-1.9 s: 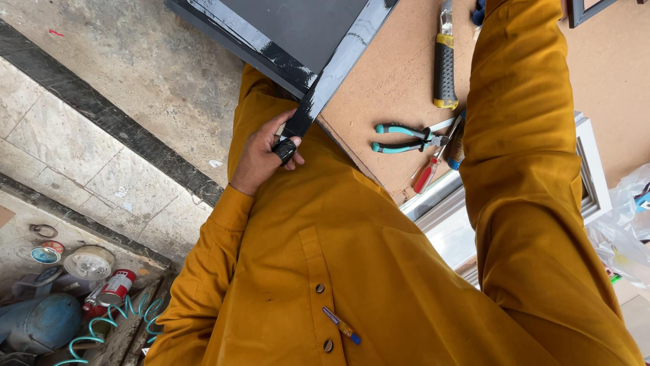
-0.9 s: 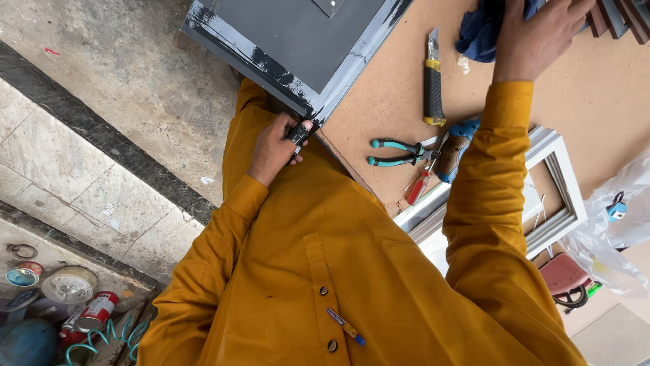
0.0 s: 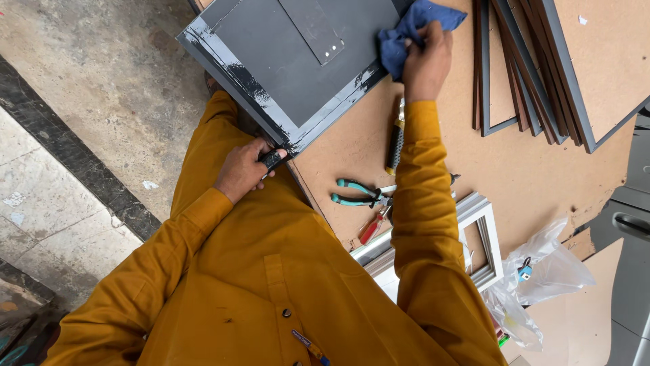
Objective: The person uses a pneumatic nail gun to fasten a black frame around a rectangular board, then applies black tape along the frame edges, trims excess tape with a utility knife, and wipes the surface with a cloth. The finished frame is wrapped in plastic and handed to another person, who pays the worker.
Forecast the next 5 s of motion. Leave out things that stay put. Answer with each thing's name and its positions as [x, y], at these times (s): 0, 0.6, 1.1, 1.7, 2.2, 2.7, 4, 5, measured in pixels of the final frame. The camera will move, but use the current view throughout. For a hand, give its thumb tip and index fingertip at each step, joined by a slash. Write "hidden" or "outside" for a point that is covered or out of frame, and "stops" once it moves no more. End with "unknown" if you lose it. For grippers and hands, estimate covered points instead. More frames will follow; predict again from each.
black tape roll: [269, 161] [270, 162] [269, 146] [270, 142] [260, 147] [265, 157] [261, 164] [270, 155]
blue cloth: [414, 33] [359, 78] [323, 89] [394, 20] [290, 101] [400, 14] [467, 50] [467, 50]
yellow and black utility knife: [395, 139] [395, 139] [395, 139] [395, 139] [395, 139] [395, 139] [395, 139] [305, 167]
left hand: [284, 153]/[273, 157] [279, 156]/[267, 163] [270, 141]/[267, 144] [277, 132]/[267, 142] [264, 137]/[274, 130] [275, 148]/[264, 156] [275, 141]/[272, 152] [283, 140]/[271, 151]
right hand: [403, 40]/[416, 35] [355, 88]/[364, 82] [319, 105]/[323, 96] [380, 33]/[389, 27] [275, 133]/[279, 127] outside [401, 121]/[434, 104] [311, 171]/[313, 154]

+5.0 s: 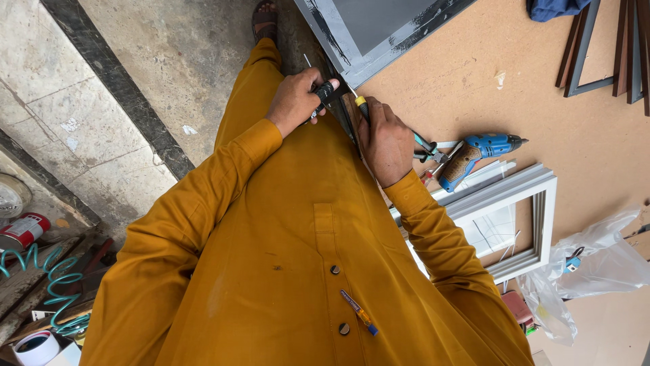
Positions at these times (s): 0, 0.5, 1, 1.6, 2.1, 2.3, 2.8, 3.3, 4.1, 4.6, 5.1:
black picture frame with stand: [381, 18] [381, 18] [376, 16] outside outside outside outside outside stops
black tape roll: [322, 97] [322, 95] [314, 108] outside [266, 32] [223, 24] [282, 6] outside outside [296, 54] [318, 29]
yellow and black utility knife: [363, 107] [372, 128] [385, 44] [443, 64] [465, 19] [500, 38] [482, 76] stops
left hand: [338, 81]/[322, 94] [339, 81]/[323, 94] [327, 94]/[329, 95] outside [270, 15]/outside [230, 6]/outside outside outside outside [308, 38]/outside [324, 28]/outside
right hand: [364, 117]/[369, 98] [374, 140]/[380, 121] [362, 62]/[395, 47] [421, 66]/[423, 57] [450, 29]/[472, 18] [477, 38]/[502, 42] outside outside outside outside unknown

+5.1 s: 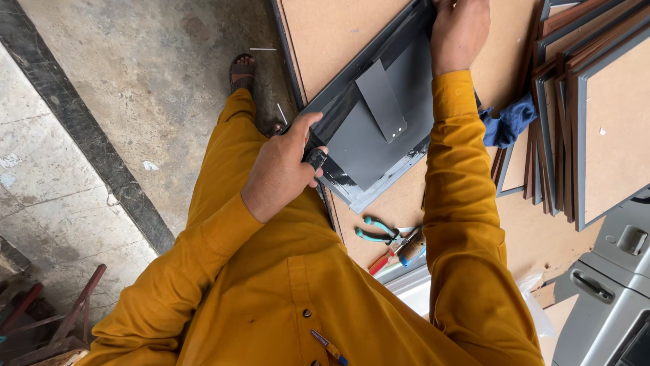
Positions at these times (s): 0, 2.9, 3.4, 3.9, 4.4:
black tape roll: [315, 159] [266, 178] [275, 167] stops
blue cloth: [508, 123] [508, 123] [508, 123] [495, 113] [317, 87]
left hand: [320, 159]/[317, 115] [278, 171]/[277, 175] [287, 156]/[283, 134] [286, 149]/[291, 139] [290, 149]/[297, 139]

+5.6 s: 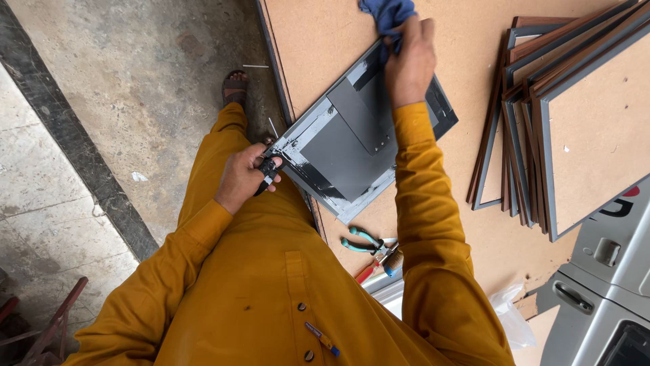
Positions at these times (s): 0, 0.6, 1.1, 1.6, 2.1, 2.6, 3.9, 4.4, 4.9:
black tape roll: [266, 174] [265, 172] [265, 174] [271, 148] [269, 142] [271, 142] [278, 198] [446, 217] [446, 217]
blue cloth: [388, 14] [341, 49] [265, 126] [469, 133] [474, 123] stops
yellow and black utility knife: [415, 198] [415, 198] [415, 198] [415, 198] [419, 207] [304, 160] [348, 191] [435, 219] [424, 219]
left hand: [280, 160]/[280, 158] [275, 156]/[280, 154] [264, 167]/[277, 158] [287, 132]/[290, 134] [273, 128]/[281, 117] [279, 125]/[277, 115] [281, 165]/[287, 154] [293, 182]/[299, 176] [259, 167]/[264, 147]
right hand: [389, 34]/[401, 28] [345, 85]/[352, 78] [277, 177]/[272, 152] [449, 169]/[475, 166] [414, 218]/[418, 205] [308, 170]/[311, 149] [327, 199]/[331, 186] [422, 215]/[444, 220] [378, 183]/[396, 177]

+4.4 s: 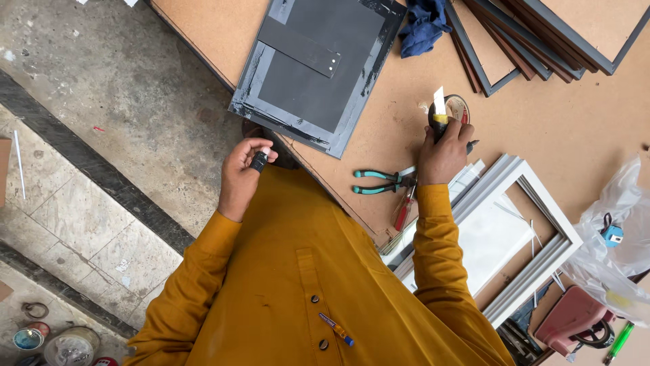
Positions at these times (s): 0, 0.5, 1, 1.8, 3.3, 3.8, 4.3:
black picture frame with stand: [317, 59] [317, 59] [324, 54] [334, 38] [455, 68] [461, 54] [466, 53]
yellow and black utility knife: [440, 122] [427, 124] stops
left hand: [267, 150]/[271, 142] [245, 156]/[237, 137] [258, 93]/[260, 91] [247, 37]/[259, 18] outside unknown
right hand: [425, 126]/[449, 117] [359, 119]/[377, 105] [373, 102]/[365, 106] [466, 137]/[410, 98] [432, 158]/[438, 147] [439, 148]/[452, 135] [447, 152]/[463, 134]

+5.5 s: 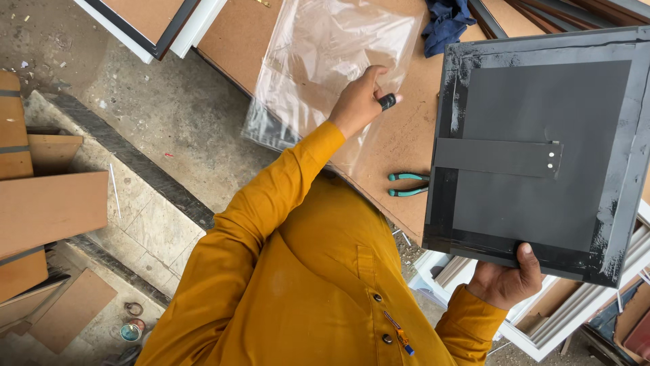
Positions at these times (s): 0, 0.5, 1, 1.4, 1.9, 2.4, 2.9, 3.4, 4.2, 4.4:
black picture frame with stand: [538, 158] [515, 157] [486, 181] [467, 193] [452, 195] [443, 216] [435, 220] [436, 227] [442, 208] [441, 198]
clear plastic sleeve: [330, 71] [339, 88] [328, 90] [330, 89] [329, 89] [326, 98] [333, 77] [349, 72] [353, 71] [344, 70]
left hand: [377, 98]/[381, 72] [352, 141]/[360, 121] [365, 169]/[360, 114] [352, 150]/[355, 124] [353, 129]/[352, 118] [344, 134]/[348, 121] [366, 131]/[369, 117] [388, 116]/[393, 109] [348, 134]/[360, 132] [354, 133]/[364, 132]
right hand: [527, 246]/[533, 224] [522, 241]/[540, 223] [521, 257]/[539, 242] [503, 264]/[518, 249] [489, 262]/[503, 248] [489, 269]/[497, 253] [473, 281]/[484, 262] [486, 294]/[495, 268] [488, 279]/[498, 262] [482, 269]/[490, 251]

